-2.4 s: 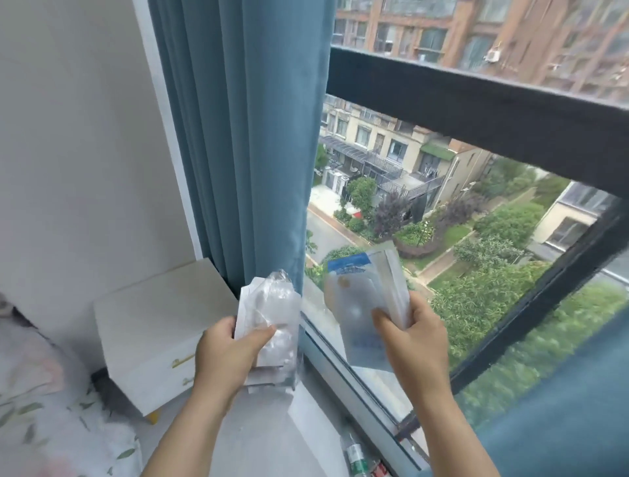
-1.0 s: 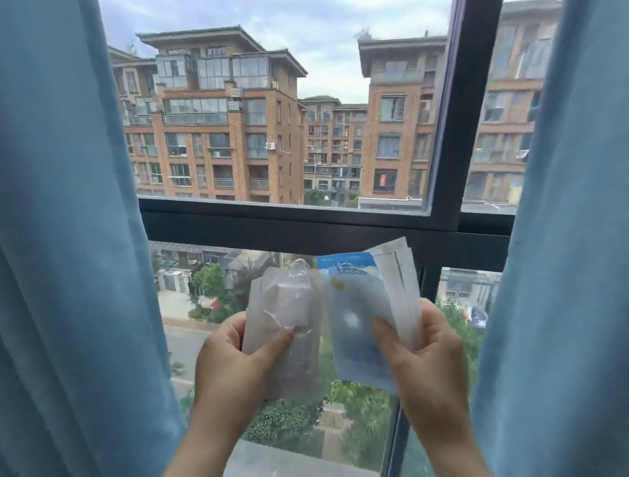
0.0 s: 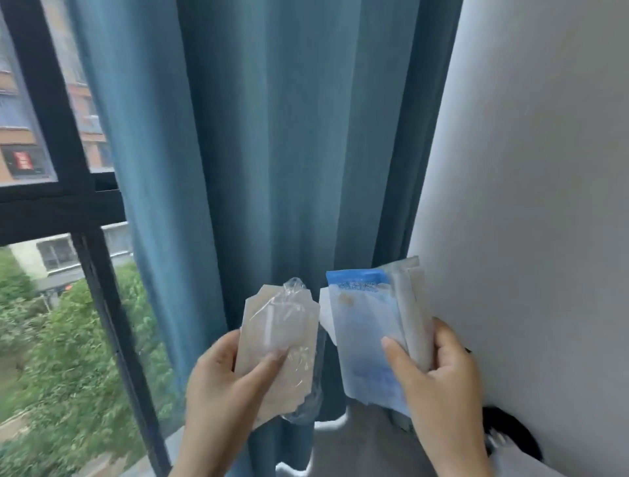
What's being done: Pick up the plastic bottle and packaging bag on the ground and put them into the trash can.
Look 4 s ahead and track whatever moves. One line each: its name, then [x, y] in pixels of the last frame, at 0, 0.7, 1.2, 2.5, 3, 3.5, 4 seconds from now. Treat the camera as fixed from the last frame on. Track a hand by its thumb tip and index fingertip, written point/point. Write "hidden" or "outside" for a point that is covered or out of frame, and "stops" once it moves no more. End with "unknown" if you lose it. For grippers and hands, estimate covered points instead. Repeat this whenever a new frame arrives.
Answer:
white wrappers with clear plastic film: [281, 349] [396, 303] [398, 289] [499, 264] [509, 288] [514, 331] [503, 368]
blue and white packaging bags: [376, 334] [485, 314] [465, 288] [541, 238] [550, 251] [573, 288] [557, 334]
left hand: [290, 350]/[281, 350] [398, 301]/[392, 305] [399, 288]/[396, 286] [502, 259]/[496, 261] [510, 283]/[507, 284] [514, 330]/[511, 330] [503, 367]/[500, 366]
right hand: [385, 340]/[396, 337] [496, 326]/[507, 333] [481, 308]/[488, 313] [555, 273]/[561, 279] [559, 308]/[564, 309] [574, 351]/[576, 353] [559, 398]/[562, 401]

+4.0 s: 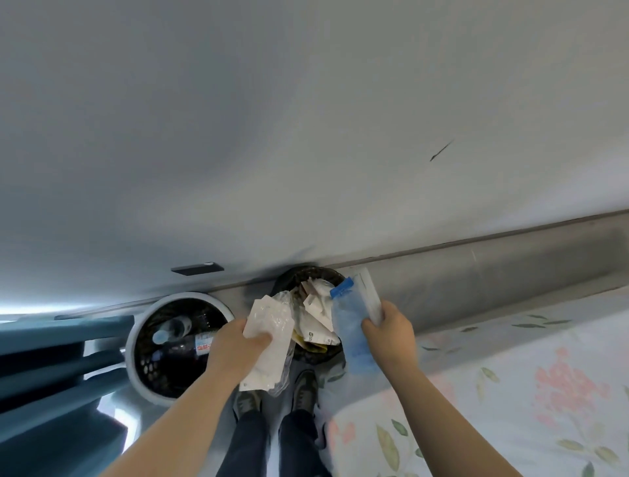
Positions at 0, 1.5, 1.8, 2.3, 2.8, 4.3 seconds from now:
white wrappers with clear plastic film: [268, 341] [282, 318] [291, 314] [318, 300] [313, 295] [313, 295]
blue and white packaging bags: [356, 319] [309, 305] [324, 303] [324, 303] [324, 303] hidden
left hand: [266, 331]/[260, 337] [280, 312]/[274, 310] [291, 307]/[283, 303] [312, 306]/[298, 301] [301, 314]/[298, 304] unknown
right hand: [369, 318]/[375, 320] [317, 320]/[346, 308] [325, 322]/[333, 307] [331, 324]/[339, 308] [334, 322]/[338, 308] unknown

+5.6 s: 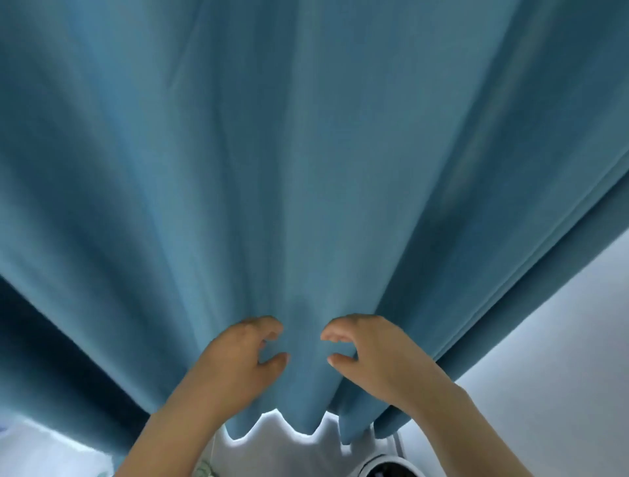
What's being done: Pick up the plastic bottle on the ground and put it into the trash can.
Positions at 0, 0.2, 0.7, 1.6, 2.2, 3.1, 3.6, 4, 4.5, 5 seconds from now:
green-label water bottle: hidden hidden hidden outside outside outside outside outside [132, 473] [138, 466]
left hand: [288, 352]/[285, 330] [225, 365]/[222, 342] [124, 434]/[112, 415] outside outside outside outside outside [136, 464]/[127, 472] [146, 458]/[128, 470]
right hand: [328, 349]/[316, 330] [263, 354]/[251, 338] [167, 394]/[149, 391] [59, 469]/[46, 475] [112, 469]/[104, 476] outside [113, 462]/[108, 459] [135, 427]/[135, 421] [164, 418]/[159, 406] [167, 415]/[156, 403]

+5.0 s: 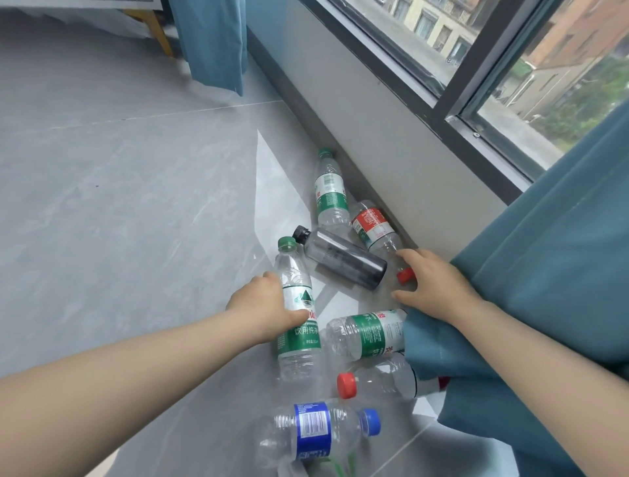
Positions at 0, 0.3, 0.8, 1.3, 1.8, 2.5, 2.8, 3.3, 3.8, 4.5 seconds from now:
green-label water bottle: [297, 310] [300, 310] [283, 305] [273, 294] [197, 199] hidden hidden hidden hidden hidden
red-label bottle with red cap: [377, 234] [377, 234] [377, 232] [393, 224] [334, 110] hidden hidden hidden hidden hidden
left hand: [311, 310]/[276, 290] [314, 310]/[281, 285] [299, 310]/[268, 281] [291, 300]/[262, 272] [231, 219]/[196, 193] unknown
right hand: [392, 289]/[395, 250] [395, 282]/[406, 246] [388, 272]/[396, 249] [413, 255]/[418, 267] [369, 196]/[388, 217] unknown

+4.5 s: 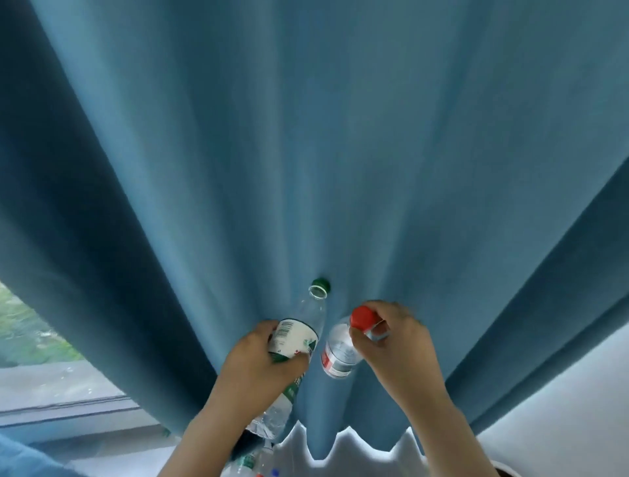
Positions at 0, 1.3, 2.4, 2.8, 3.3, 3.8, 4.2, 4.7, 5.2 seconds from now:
green-label water bottle: [290, 356] outside outside outside outside outside outside hidden hidden
red-label bottle with red cap: [347, 346] outside outside outside outside outside outside outside hidden
left hand: [306, 354]/[293, 332] outside/[573, 469] outside outside outside outside outside outside/[444, 460] [319, 467]/[314, 447]
right hand: [354, 331]/[355, 318] outside outside outside outside outside outside outside/[492, 465] [357, 452]/[350, 432]

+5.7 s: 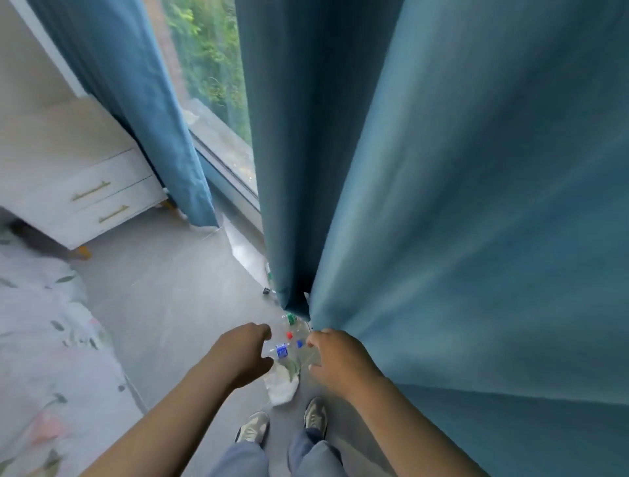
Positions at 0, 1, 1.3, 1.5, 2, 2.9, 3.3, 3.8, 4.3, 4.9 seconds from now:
green-label water bottle: hidden [270, 267] [270, 267] [270, 267] [270, 267] [270, 267] [270, 267] [266, 267] [263, 272] [253, 284]
dark gray bottle with black cap: [269, 293] [269, 293] [269, 293] [269, 293] [269, 293] [280, 297] [283, 296] [282, 298] [280, 300] [281, 304]
left hand: [274, 351]/[272, 328] [227, 343]/[226, 338] [230, 326]/[229, 321] [237, 321]/[237, 316] [245, 330]/[246, 327] [254, 310]/[251, 302] [273, 293]/[272, 281] [274, 283]/[271, 278] [270, 288]/[269, 281] [261, 298]/[255, 300]
right hand: [314, 357]/[310, 342] [250, 319]/[246, 311] [254, 307]/[251, 301] [261, 302]/[261, 298] [291, 299]/[292, 291] [287, 302]/[291, 294] [288, 300]/[292, 296] [288, 302]/[292, 296] [288, 305]/[290, 295] [290, 310]/[293, 303]

